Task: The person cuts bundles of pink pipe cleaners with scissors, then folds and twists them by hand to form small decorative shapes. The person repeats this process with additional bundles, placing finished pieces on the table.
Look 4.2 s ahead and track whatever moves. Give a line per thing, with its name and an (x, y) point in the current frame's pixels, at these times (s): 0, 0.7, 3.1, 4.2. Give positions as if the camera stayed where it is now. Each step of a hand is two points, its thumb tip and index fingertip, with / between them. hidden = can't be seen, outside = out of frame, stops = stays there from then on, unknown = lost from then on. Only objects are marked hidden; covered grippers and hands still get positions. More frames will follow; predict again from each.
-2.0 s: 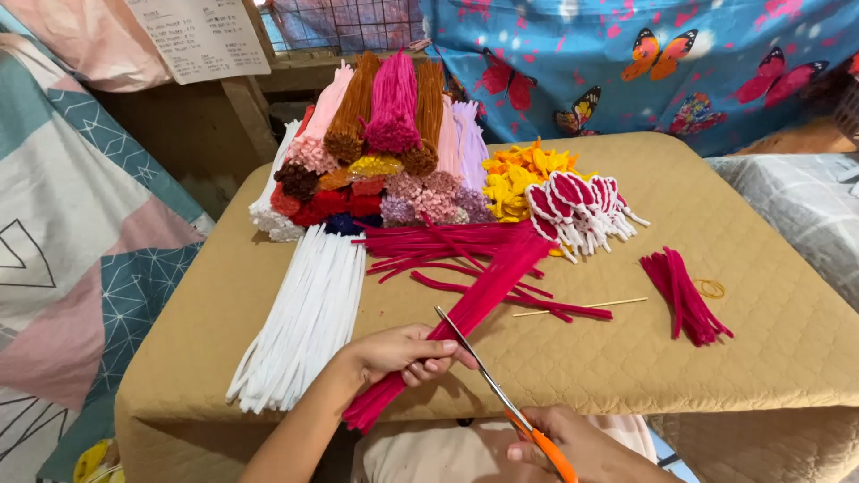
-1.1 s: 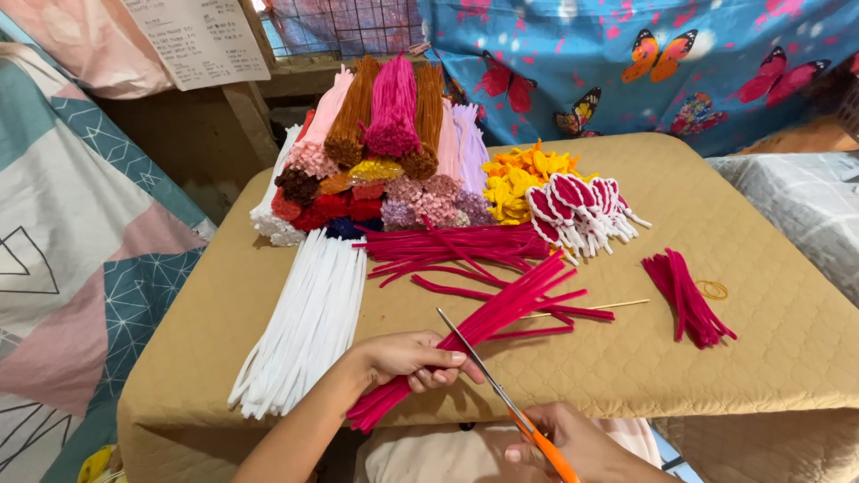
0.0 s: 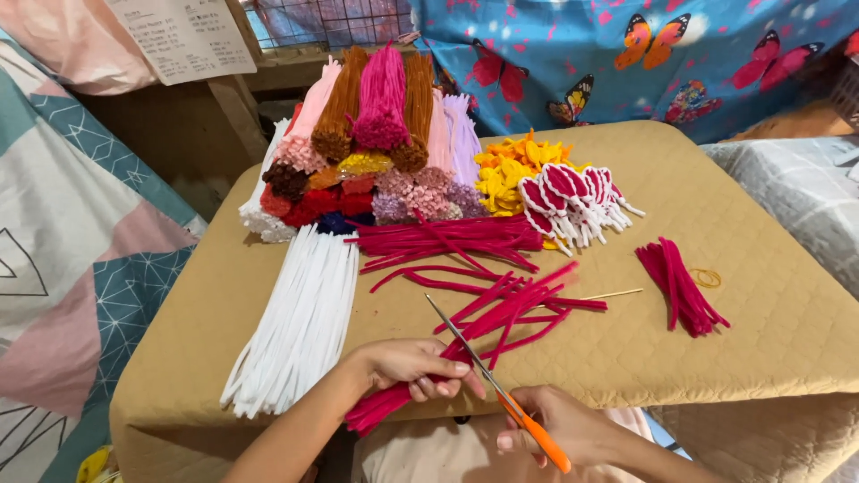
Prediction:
bundle of dark pink pipe cleaners: (443, 358) (442, 359) (478, 315) (525, 316)
left hand: (468, 374)/(483, 398) (468, 372)/(482, 397) (496, 323)/(495, 329) (514, 259)/(529, 239)
right hand: (491, 443)/(520, 434) (498, 446)/(524, 436) (579, 480)/(568, 448) (515, 314)/(518, 294)

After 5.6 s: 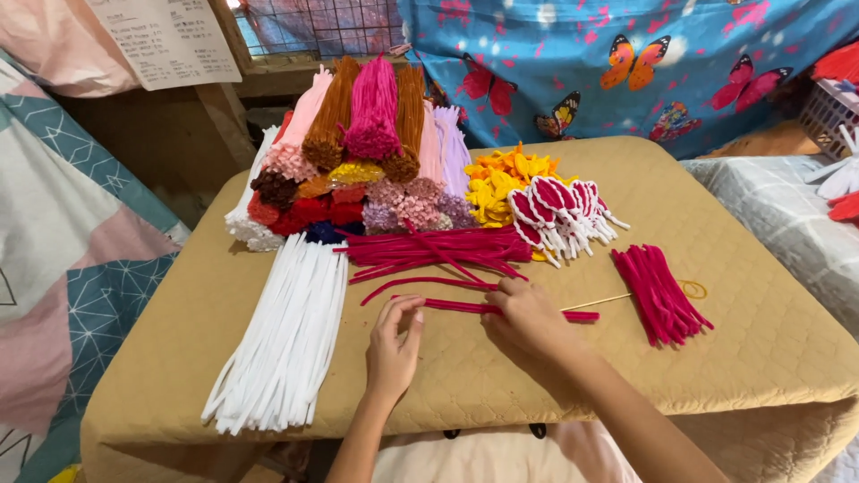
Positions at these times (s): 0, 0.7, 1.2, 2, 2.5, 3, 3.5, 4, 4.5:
bundle of dark pink pipe cleaners: (472, 307) (446, 277) (464, 343) (464, 378) (465, 373) (465, 373) (471, 375) (476, 375) (462, 370)
left hand: (419, 313)/(425, 301) (364, 311)/(357, 298) (425, 312)/(470, 308) (450, 334)/(475, 322) (457, 339)/(482, 332) (472, 342)/(490, 353) (474, 339)/(490, 360) (470, 338)/(502, 336) (476, 347)/(496, 368)
right hand: (487, 316)/(490, 305) (470, 288)/(475, 273) (467, 364)/(460, 373) (505, 294)/(495, 284) (495, 296)/(488, 291) (481, 305)/(477, 299) (473, 304)/(480, 317) (481, 302)/(490, 310) (466, 310)/(470, 306)

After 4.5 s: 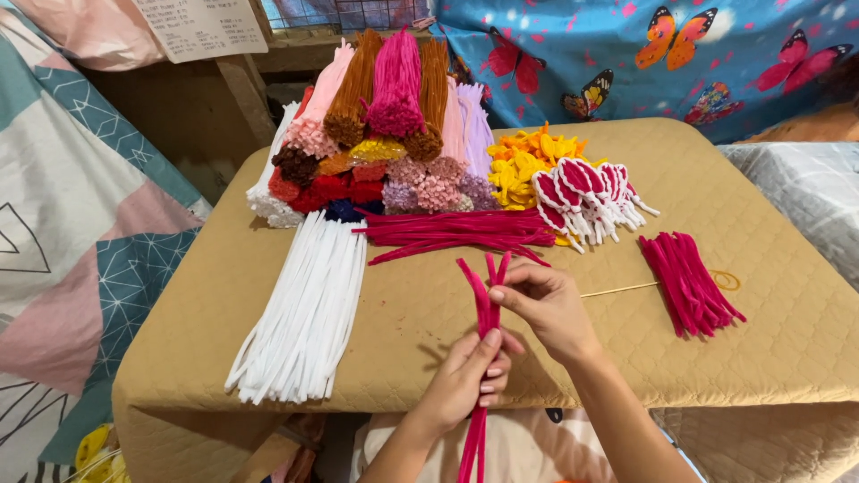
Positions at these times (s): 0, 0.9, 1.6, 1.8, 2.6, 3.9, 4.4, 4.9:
bundle of dark pink pipe cleaners: (485, 356) (392, 340) (432, 316) (460, 323) (463, 341) (471, 349) (405, 339) (415, 340)
loose dark pink pipe cleaners: hidden hidden hidden hidden hidden (500, 335) (543, 243) (454, 267)
left hand: (499, 332)/(520, 355) (383, 307)/(406, 299) (421, 289)/(440, 282) (450, 295)/(470, 280) (462, 306)/(487, 302) (466, 309)/(487, 301) (391, 298)/(413, 299) (397, 300)/(419, 298)
right hand: (491, 295)/(495, 290) (466, 233)/(474, 234) (506, 287)/(488, 295) (490, 304)/(483, 283) (507, 332)/(501, 310) (489, 342)/(493, 351) (542, 231)/(533, 220) (438, 383)/(428, 329)

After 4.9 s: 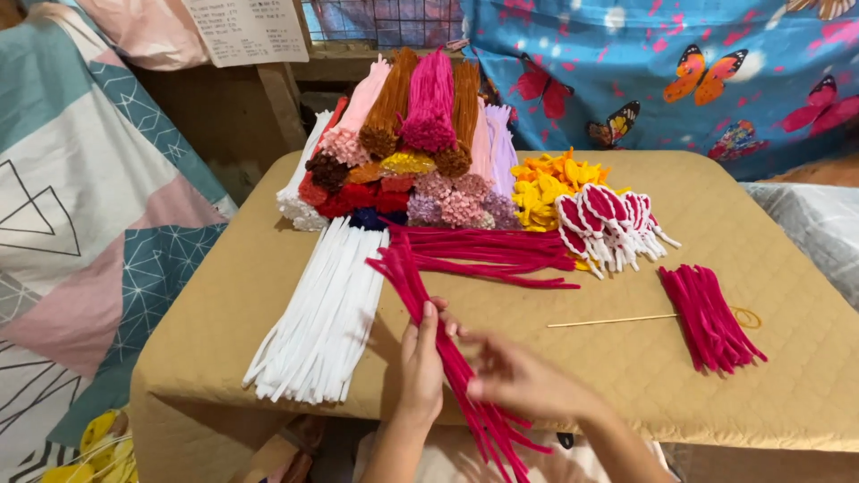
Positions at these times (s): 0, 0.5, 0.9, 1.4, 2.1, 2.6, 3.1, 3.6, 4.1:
bundle of dark pink pipe cleaners: (442, 349) (465, 368) (508, 374) (525, 372) (509, 383) (512, 383) (529, 403) (522, 403) (512, 394)
left hand: (427, 308)/(448, 308) (450, 304)/(474, 306) (474, 328)/(498, 317) (428, 310)/(456, 278) (482, 325)/(514, 300) (498, 317)/(530, 312) (556, 354)/(575, 382) (545, 356)/(567, 365) (523, 341)/(539, 341)
right hand: (465, 393)/(454, 340) (488, 417)/(469, 376) (496, 381)/(493, 393) (519, 376)/(503, 386) (499, 390)/(489, 394) (514, 423)/(497, 432) (582, 362)/(598, 314) (585, 327)/(581, 313) (546, 350)/(550, 327)

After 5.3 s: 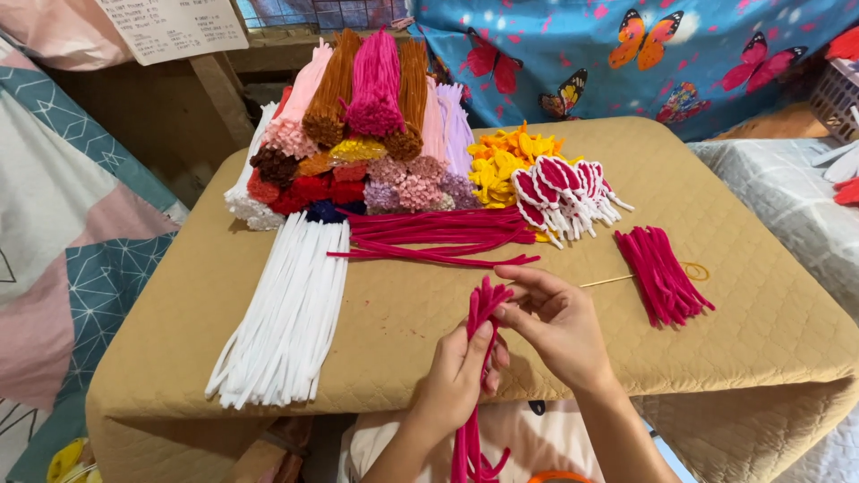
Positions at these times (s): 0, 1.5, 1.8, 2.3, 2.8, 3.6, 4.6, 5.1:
left hand: (487, 324)/(509, 331) (484, 323)/(504, 327) (479, 321)/(499, 312) (483, 322)/(502, 344) (473, 314)/(492, 345) (477, 319)/(494, 354) (481, 324)/(510, 346) (487, 326)/(506, 347)
right hand: (495, 308)/(495, 271) (500, 302)/(494, 305) (490, 307)/(488, 318) (493, 315)/(484, 318) (481, 307)/(485, 272) (478, 319)/(462, 311) (493, 300)/(490, 302) (488, 304)/(490, 311)

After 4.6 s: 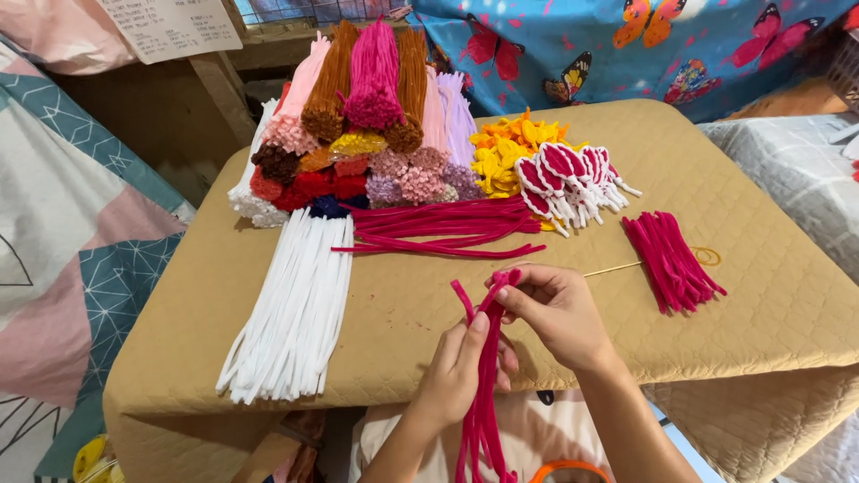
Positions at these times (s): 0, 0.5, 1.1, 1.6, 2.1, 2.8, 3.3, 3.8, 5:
bundle of dark pink pipe cleaners: (483, 373) (480, 372) (476, 374) (473, 377) (477, 379) (476, 381) (476, 370) (481, 367) (495, 391)
left hand: (483, 316)/(513, 337) (489, 317)/(509, 338) (494, 327)/(506, 340) (487, 322)/(499, 340) (488, 325)/(502, 339) (488, 325)/(497, 349) (449, 312)/(470, 290) (442, 304)/(463, 301) (504, 347)/(521, 356)
right hand: (494, 291)/(491, 293) (489, 295)/(491, 302) (485, 301)/(470, 245) (495, 301)/(470, 257) (488, 310)/(476, 274) (488, 314)/(465, 282) (461, 375)/(462, 397) (471, 367)/(477, 401) (511, 346)/(484, 327)

